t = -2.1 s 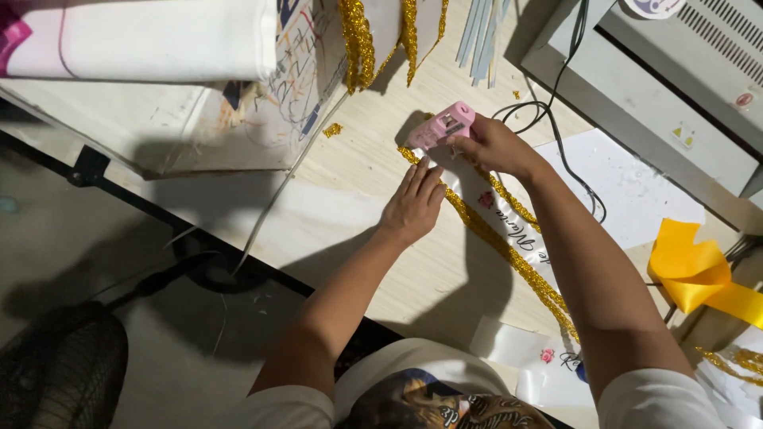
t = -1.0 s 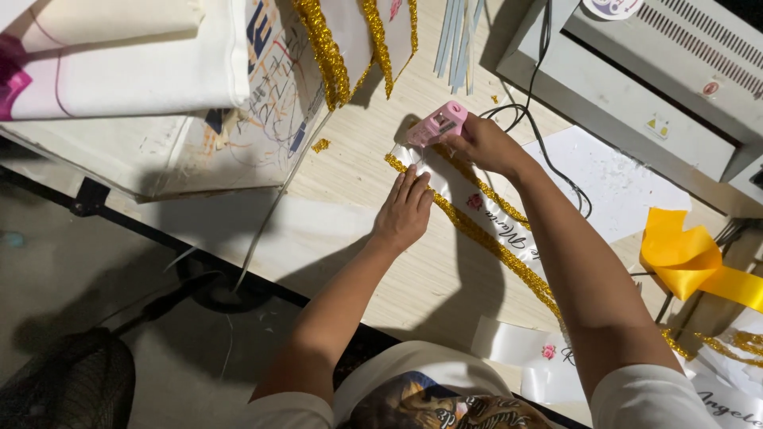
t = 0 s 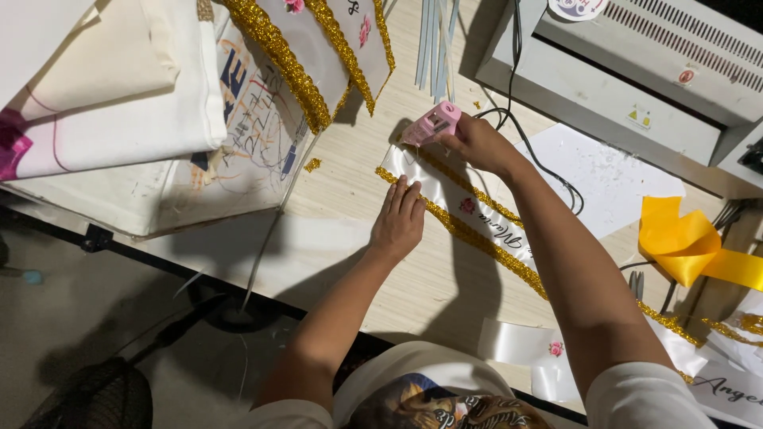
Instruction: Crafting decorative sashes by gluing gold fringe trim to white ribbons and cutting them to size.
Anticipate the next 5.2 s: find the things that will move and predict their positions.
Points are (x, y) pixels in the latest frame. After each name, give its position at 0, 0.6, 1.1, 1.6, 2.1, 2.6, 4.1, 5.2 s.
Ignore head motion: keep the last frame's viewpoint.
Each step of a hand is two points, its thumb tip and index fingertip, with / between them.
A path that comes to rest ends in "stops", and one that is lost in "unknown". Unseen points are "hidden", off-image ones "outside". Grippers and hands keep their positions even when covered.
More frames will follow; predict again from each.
pink hot glue gun: (432, 124) (440, 127) (643, 205) (647, 214) stops
white Corazon de Maria sash with gold edging: (510, 241) (510, 238) (530, 260) (532, 259) (576, 288) (478, 219) (474, 214) (532, 247)
loose strand of gold trim: (495, 254) (495, 254) (495, 254) (495, 254) (472, 219) (453, 174) (454, 173) (480, 199)
left hand: (423, 209)/(419, 202) (425, 210)/(422, 202) (421, 213)/(419, 203) (432, 213)/(431, 211) (391, 175)/(389, 173) (383, 165)/(382, 162) (380, 176)/(383, 169) (380, 174)/(380, 170)
right hand: (439, 137)/(447, 134) (444, 144)/(452, 136) (626, 216)/(634, 213) (574, 219)/(598, 206) (412, 167)/(415, 168) (408, 141)/(407, 137) (405, 138)/(405, 131) (415, 165)/(403, 139)

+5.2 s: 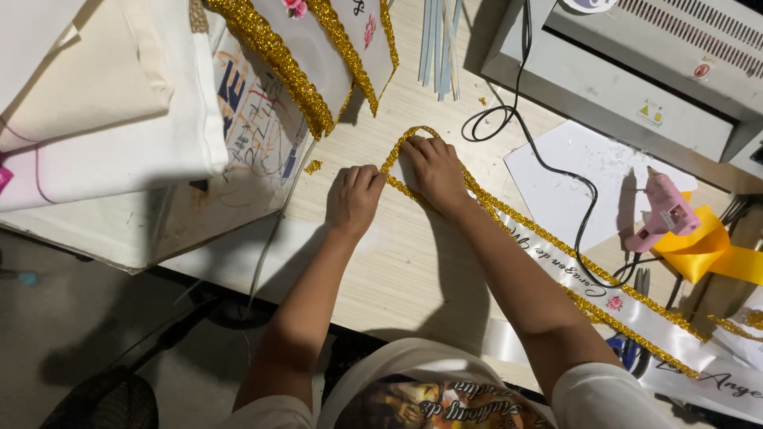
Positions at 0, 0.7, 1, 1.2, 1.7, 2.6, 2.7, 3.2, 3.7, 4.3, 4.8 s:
white Corazon de Maria sash with gold edging: (542, 256) (546, 260) (548, 262) (574, 272) (548, 261) (541, 265) stops
loose strand of gold trim: (489, 209) (486, 205) (488, 208) (514, 220) (496, 221) (493, 234) (492, 235) (504, 233) (493, 234) stops
left hand: (381, 180)/(381, 176) (379, 185)/(383, 178) (377, 185)/(383, 175) (373, 184)/(384, 175) (375, 192)/(381, 179) (372, 192)/(377, 181) (371, 190)/(376, 179) (367, 193)/(367, 184) (378, 200)/(383, 189) stops
right hand: (418, 169)/(405, 141) (421, 160)/(407, 139) (408, 187)/(402, 147) (430, 145)/(418, 131) (390, 184)/(384, 166) (409, 150)/(403, 137) (407, 155)/(400, 141) (412, 146)/(402, 137) (390, 180)/(387, 165) (389, 188)/(392, 151) (403, 177)/(400, 146)

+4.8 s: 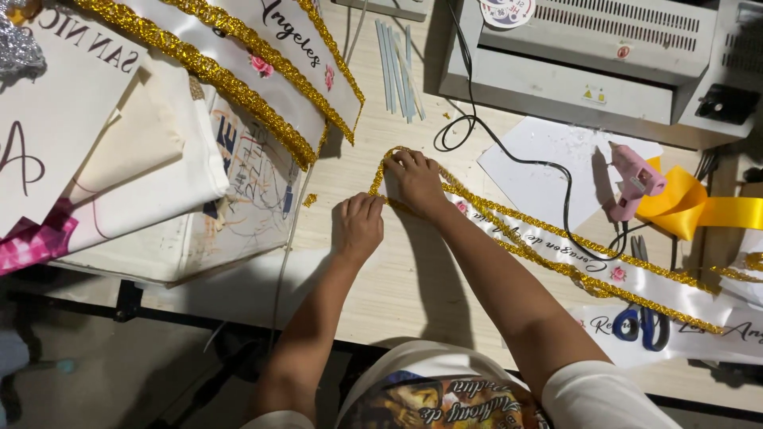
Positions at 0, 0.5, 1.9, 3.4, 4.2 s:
white Corazon de Maria sash with gold edging: (539, 240) (541, 238) (540, 244) (530, 250) (552, 260)
loose strand of gold trim: (486, 213) (491, 215) (489, 217) (526, 208) (542, 220)
left hand: (377, 210)/(381, 198) (378, 212)/(379, 202) (377, 189)/(368, 178) (464, 171)/(458, 173) (476, 182)/(460, 152)
right hand: (396, 186)/(387, 159) (384, 204)/(373, 189) (388, 172)/(384, 159) (524, 166)/(518, 165) (539, 166)/(532, 159)

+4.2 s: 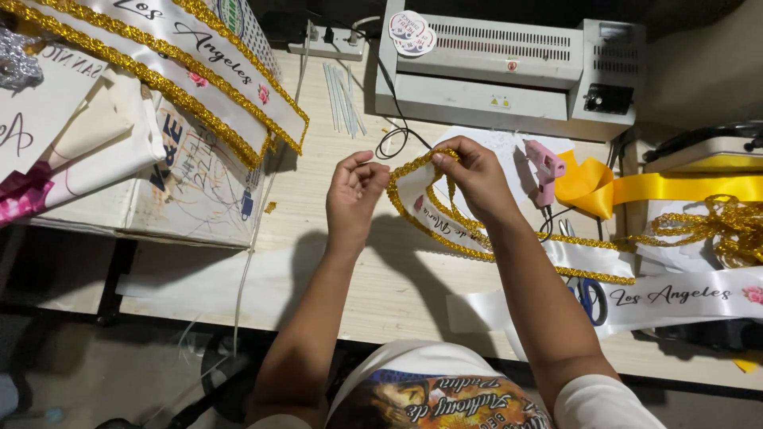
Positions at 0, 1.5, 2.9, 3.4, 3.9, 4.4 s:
white Corazon de Maria sash with gold edging: (465, 235) (479, 233) (473, 231) (470, 230) (483, 232) (523, 248)
loose strand of gold trim: (451, 203) (493, 203) (483, 200) (480, 198) (500, 201) (510, 215)
left hand: (384, 173)/(372, 155) (434, 139)/(442, 87) (412, 143)/(416, 107) (439, 137)/(435, 126) (426, 151)/(437, 143) (455, 179)/(469, 170)
right hand: (436, 159)/(433, 155) (455, 124)/(449, 120) (456, 114)/(453, 117) (440, 129)/(435, 128) (450, 132)/(451, 133) (600, 202)/(602, 195)

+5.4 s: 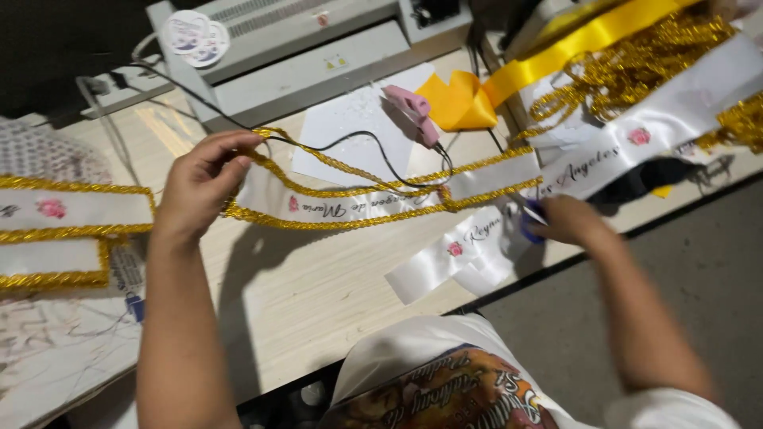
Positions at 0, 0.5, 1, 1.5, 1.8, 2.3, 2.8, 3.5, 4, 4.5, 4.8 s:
white Corazon de Maria sash with gold edging: (370, 209) (316, 226) (274, 233) (260, 235) (262, 235) (267, 237) (273, 237) (274, 234) (276, 236) (278, 235) (306, 229)
blue-handled scissors: (531, 218) (402, 220) (297, 218) (273, 221) (260, 222) (266, 219) (248, 223) (252, 223) (258, 220) (262, 217) (333, 199)
loose strand of gold trim: (346, 169) (293, 188) (264, 193) (265, 196) (275, 191) (273, 194) (274, 191) (272, 187) (276, 186) (267, 184) (272, 195)
left hand: (248, 162)/(253, 141) (202, 183)/(196, 143) (190, 213)/(187, 170) (203, 216)/(201, 175) (214, 213)/(216, 177) (219, 213)/(225, 177) (223, 211)/(232, 176) (225, 209)/(231, 178) (231, 207)/(237, 175) (235, 207)/(239, 177) (211, 205)/(197, 157)
right hand: (535, 232)/(546, 220) (442, 253)/(411, 218) (371, 257)/(336, 225) (343, 262)/(308, 229) (328, 265)/(296, 229) (330, 252)/(305, 224) (320, 256)/(284, 227) (314, 257)/(287, 228) (314, 253)/(294, 224) (313, 252)/(297, 224) (358, 238)/(342, 196)

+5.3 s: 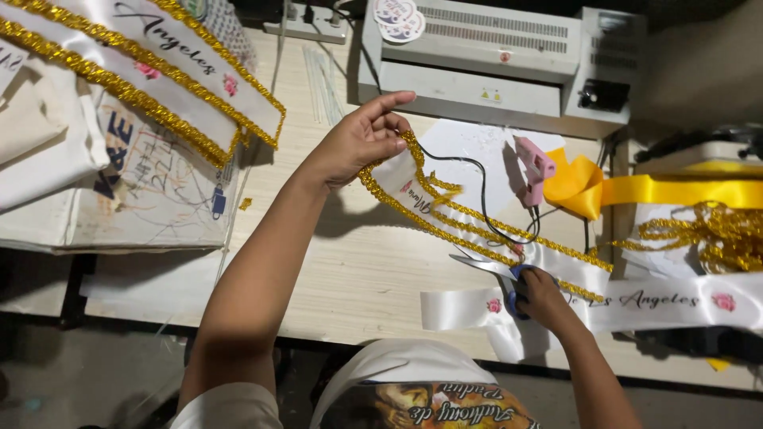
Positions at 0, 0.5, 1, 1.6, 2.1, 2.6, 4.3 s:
white Corazon de Maria sash with gold edging: (455, 226) (486, 242) (466, 244) (457, 244) (456, 245) (458, 239) (456, 229)
left hand: (404, 147)/(412, 98) (459, 170)/(485, 119) (406, 164)/(404, 158) (399, 151)/(392, 152) (420, 153)/(409, 149) (411, 149)/(401, 144) (412, 145)/(407, 143)
right hand: (519, 306)/(522, 273) (481, 208)/(493, 181) (461, 150)/(459, 148) (439, 141)/(439, 139) (427, 150)/(431, 146) (439, 134)/(444, 138) (423, 89)/(427, 80)

